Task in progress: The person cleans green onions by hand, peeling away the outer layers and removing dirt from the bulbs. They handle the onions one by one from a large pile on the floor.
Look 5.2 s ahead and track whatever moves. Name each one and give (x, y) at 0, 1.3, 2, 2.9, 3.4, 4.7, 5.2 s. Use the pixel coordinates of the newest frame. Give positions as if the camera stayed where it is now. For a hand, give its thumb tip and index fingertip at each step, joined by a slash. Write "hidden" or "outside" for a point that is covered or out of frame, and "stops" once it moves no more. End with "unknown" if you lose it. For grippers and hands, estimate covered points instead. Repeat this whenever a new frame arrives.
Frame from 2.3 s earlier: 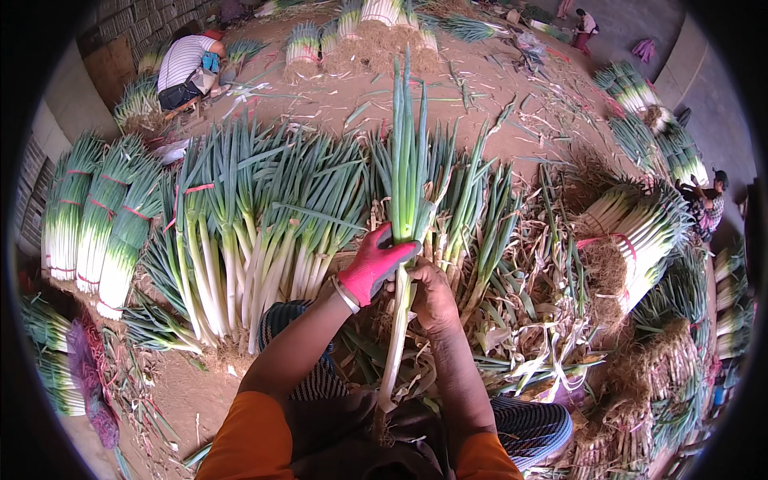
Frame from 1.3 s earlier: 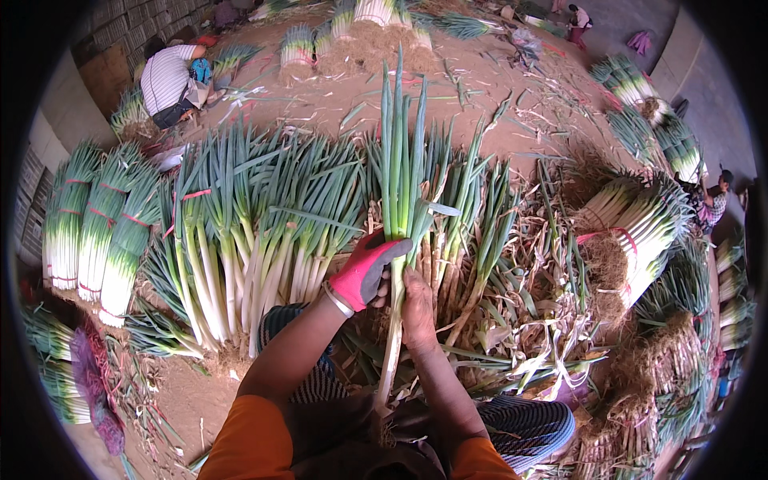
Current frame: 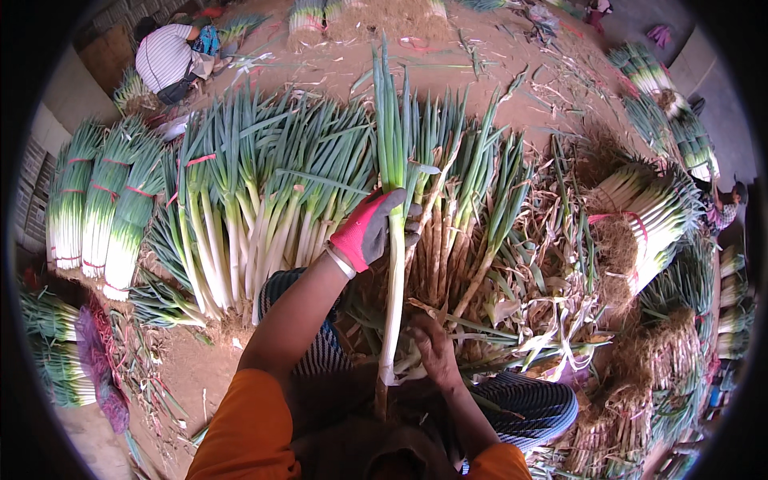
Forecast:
green onion with thick white stalk: (396, 224) (403, 233) (316, 214) (258, 220) (226, 217) stops
long green onion with fanned leaves: (433, 199) (433, 199) (433, 199) (432, 191) (430, 193) (383, 216) (380, 216)
left hand: (398, 190)/(413, 199) (405, 198)/(426, 214) (305, 146)/(328, 144) (253, 254)/(253, 252) (302, 203)/(310, 205) (389, 195)/(393, 183) (380, 188)/(388, 188)
right hand: (413, 335)/(414, 324) (396, 312)/(399, 316) (442, 441)/(446, 440) (398, 263)/(420, 262) (404, 322)/(401, 313) (407, 276)/(405, 280) (403, 414)/(405, 408)

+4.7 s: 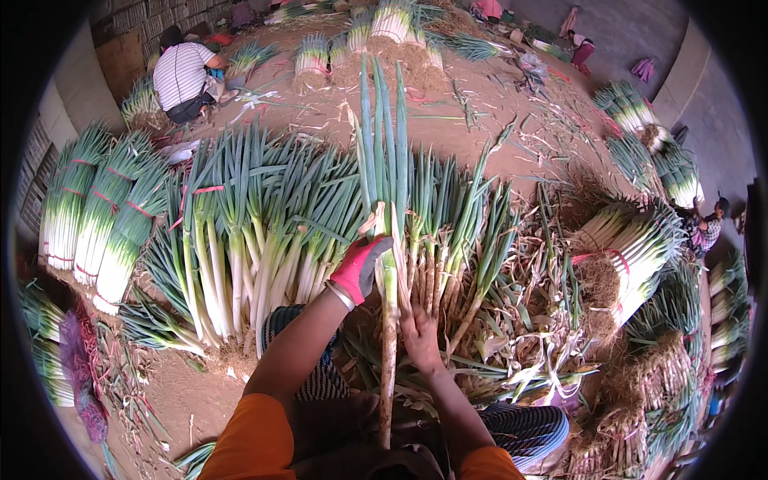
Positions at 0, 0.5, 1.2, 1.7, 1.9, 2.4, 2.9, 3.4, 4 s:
left hand: (390, 240)/(394, 230) (383, 233)/(390, 234) (390, 227)/(410, 230) (409, 248)/(410, 248) (405, 245)/(405, 241) (381, 221)/(387, 231) (391, 231)/(396, 237) (398, 237)/(400, 242) (408, 240)/(412, 246)
right hand: (405, 313)/(403, 317) (399, 443)/(399, 438) (410, 279)/(388, 288) (377, 300)/(378, 289) (378, 294)/(386, 285) (403, 396)/(404, 391) (398, 321)/(405, 312) (448, 304)/(437, 320) (412, 287)/(409, 302)

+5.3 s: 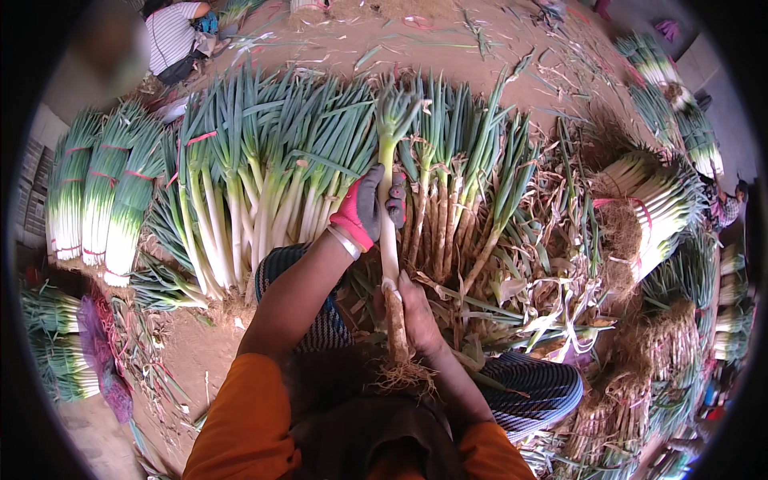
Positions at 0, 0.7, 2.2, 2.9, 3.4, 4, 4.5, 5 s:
long green onion with fanned leaves: (386, 198) (312, 173) (282, 165) stops
leafy green onion with brown skin: hidden hidden (439, 191) (398, 249) (451, 201) (467, 202) stops
left hand: (381, 165)/(400, 177) (300, 114)/(317, 120) (253, 203)/(251, 201) (373, 175)/(383, 193) (391, 157)/(402, 160) (371, 140)/(390, 140) (366, 141)/(385, 139) (366, 147)/(386, 146)
right hand: (399, 280)/(379, 295) (434, 403)/(429, 412) (407, 266)/(417, 263) (379, 391)/(377, 376) (429, 347)/(432, 342) (458, 274)/(464, 268) (413, 260)/(425, 252) (402, 267)/(412, 270)

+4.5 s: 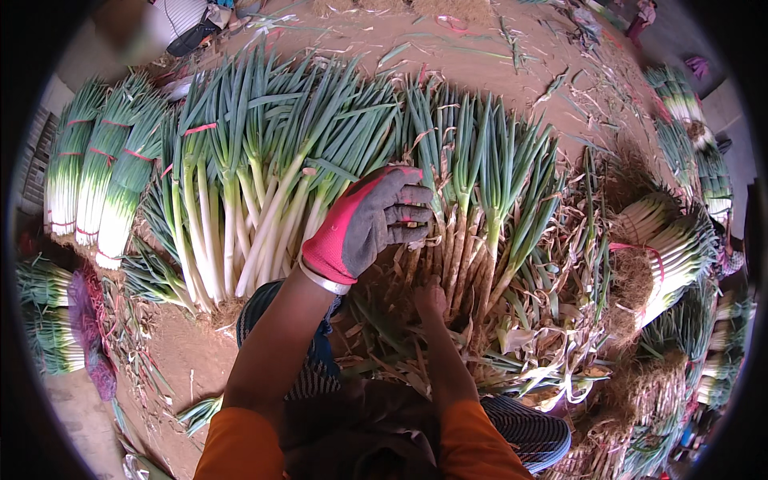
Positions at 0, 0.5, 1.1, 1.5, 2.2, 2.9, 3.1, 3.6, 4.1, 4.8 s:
green onion with bent, broken leaves: hidden (413, 249) (389, 257) (417, 257) (422, 266) (418, 259) (416, 261) (430, 274) (434, 274) (437, 276)
left hand: (397, 179)/(421, 176) (397, 188)/(421, 185) (394, 201)/(403, 214) (416, 208)/(431, 219) (432, 217)/(440, 222) (426, 199)/(451, 217) (432, 203)/(468, 229) (427, 210)/(445, 212) (447, 227)/(455, 228) (447, 231)/(452, 234)
right hand: (422, 289)/(435, 280) (409, 293)/(419, 296) (368, 426)/(359, 424) (390, 371)/(385, 357) (426, 319)/(425, 326) (383, 401)/(378, 395) (411, 352)/(407, 355) (424, 276)/(429, 280) (457, 270)/(433, 273) (407, 374)/(412, 365)

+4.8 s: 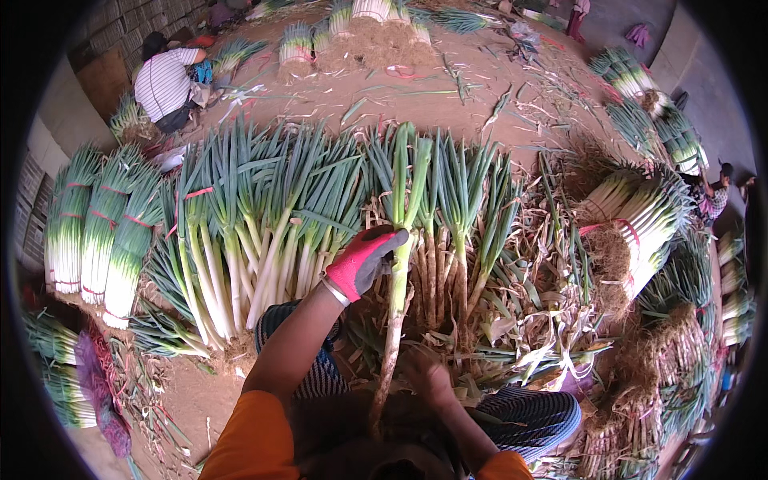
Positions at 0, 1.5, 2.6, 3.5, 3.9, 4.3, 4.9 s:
green onion with bent, broken leaves: (400, 271) (353, 251) (378, 276) (370, 254) (341, 242) (354, 244) (358, 262)
left hand: (398, 235)/(405, 238) (347, 190)/(364, 200) (392, 217)/(409, 234) (372, 215)/(394, 228) (341, 189)/(369, 191) (352, 194)/(380, 194) (349, 200)/(370, 205)
right hand: (404, 376)/(407, 368) (398, 426)/(387, 421) (378, 313)/(368, 316) (375, 336)/(376, 352) (396, 421)/(394, 415) (382, 344)/(360, 342) (410, 381)/(399, 395)

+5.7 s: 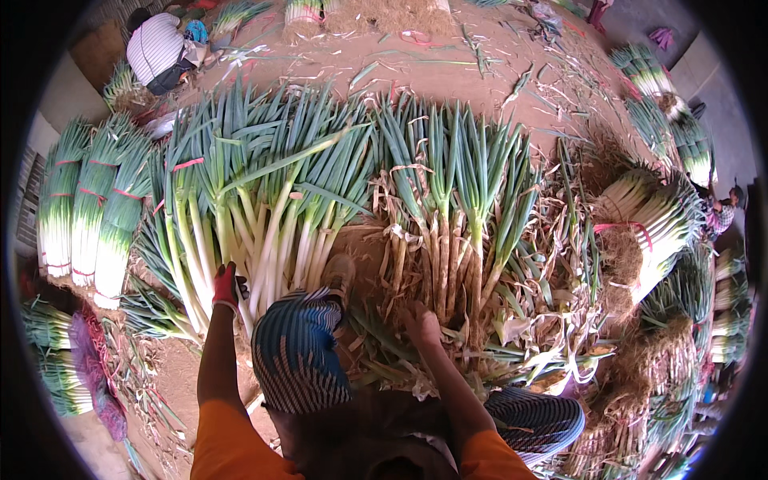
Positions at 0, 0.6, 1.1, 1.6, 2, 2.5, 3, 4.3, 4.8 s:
green onion with bent, broken leaves: (224, 234) (244, 242) (217, 264) stops
slender green onion with pointed leaf: (401, 244) (402, 234) (412, 301) (385, 285) (378, 275) (385, 266) (398, 292) (409, 280) (405, 279)
left hand: (233, 259)/(233, 263) (237, 280)/(232, 275) (369, 242)/(373, 257) (388, 238)/(405, 249) (386, 238)/(390, 237) (384, 221)/(403, 240) (403, 240)/(431, 266) (415, 271)/(419, 268) (412, 255)/(417, 254)
right hand: (404, 311)/(409, 310) (395, 282)/(404, 280) (400, 372)/(403, 368) (397, 299)/(388, 302) (398, 314)/(390, 316) (408, 375)/(411, 363) (409, 307)/(393, 304) (396, 325)/(410, 321) (390, 350)/(401, 349)

